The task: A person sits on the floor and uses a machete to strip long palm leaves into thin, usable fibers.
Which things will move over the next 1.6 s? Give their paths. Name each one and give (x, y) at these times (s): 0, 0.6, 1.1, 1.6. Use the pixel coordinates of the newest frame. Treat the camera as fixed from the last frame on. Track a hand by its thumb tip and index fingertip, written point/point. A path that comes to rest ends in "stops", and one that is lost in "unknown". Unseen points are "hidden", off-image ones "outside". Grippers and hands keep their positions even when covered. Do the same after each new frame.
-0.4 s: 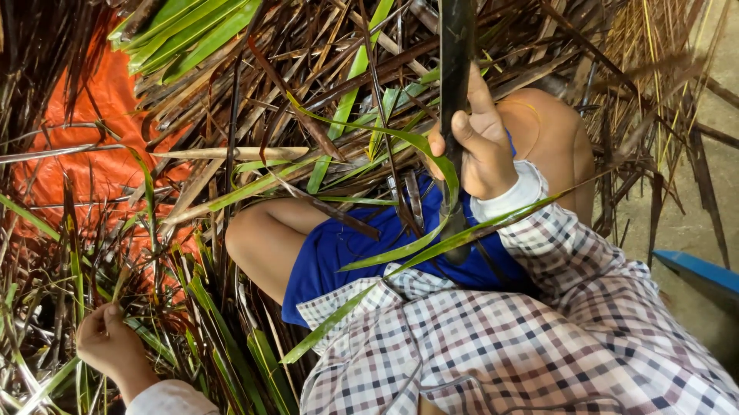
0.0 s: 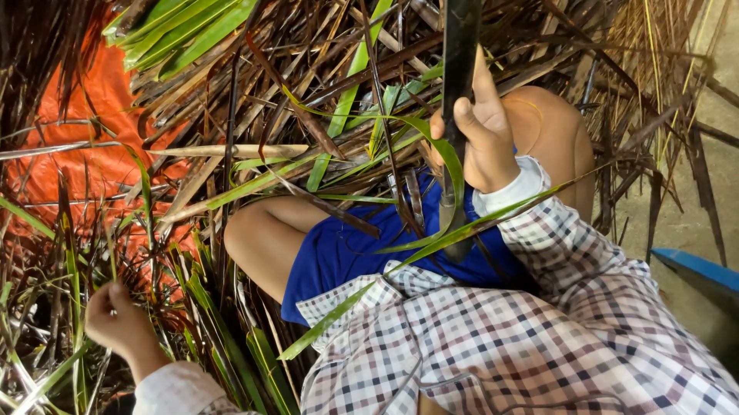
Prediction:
black-bladed machete: (458, 92) (463, 84) (435, 88) (396, 96)
thin palm leaf strip: (113, 267) (145, 282) (169, 292) (180, 287)
left hand: (115, 291)/(117, 281) (164, 232)/(164, 227) (206, 209)/(206, 209) (218, 189)/(222, 183)
right hand: (459, 105)/(474, 45) (462, 83)/(457, 65) (436, 122)/(434, 103) (408, 154)/(396, 137)

